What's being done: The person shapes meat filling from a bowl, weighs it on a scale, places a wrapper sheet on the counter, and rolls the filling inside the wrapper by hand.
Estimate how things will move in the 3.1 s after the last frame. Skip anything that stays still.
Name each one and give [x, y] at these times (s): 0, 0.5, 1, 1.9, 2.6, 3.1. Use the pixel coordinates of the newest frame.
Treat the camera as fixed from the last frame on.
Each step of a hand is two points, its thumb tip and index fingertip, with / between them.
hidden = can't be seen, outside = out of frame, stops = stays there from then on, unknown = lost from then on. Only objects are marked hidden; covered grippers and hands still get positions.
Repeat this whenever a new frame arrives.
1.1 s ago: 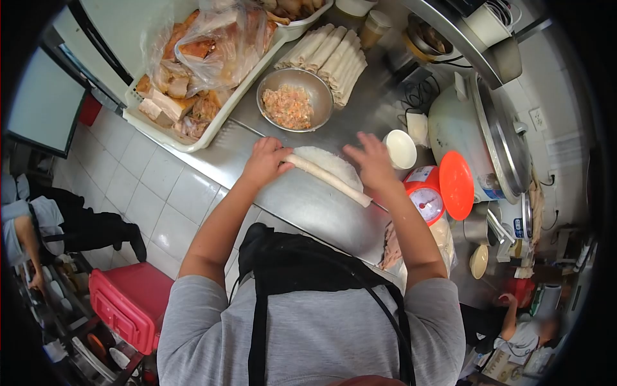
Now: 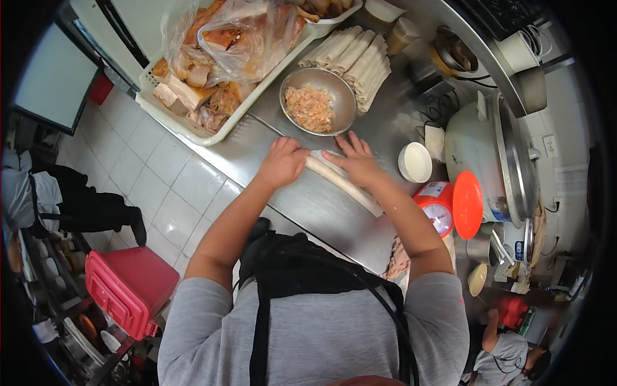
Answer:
filled spring roll wrapper: [339, 179] [340, 180] [342, 180] [348, 177] [351, 174] [351, 168]
left hand: [302, 162]/[306, 154] [301, 160]/[303, 152] [301, 160]/[305, 152] [330, 173]/[336, 165] [333, 158]/[331, 155] [343, 166]/[347, 160]
right hand: [344, 162]/[323, 157] [335, 165]/[320, 161] [380, 192]/[365, 180] [363, 197]/[365, 186] [375, 185]/[376, 181] [363, 179]/[363, 173]

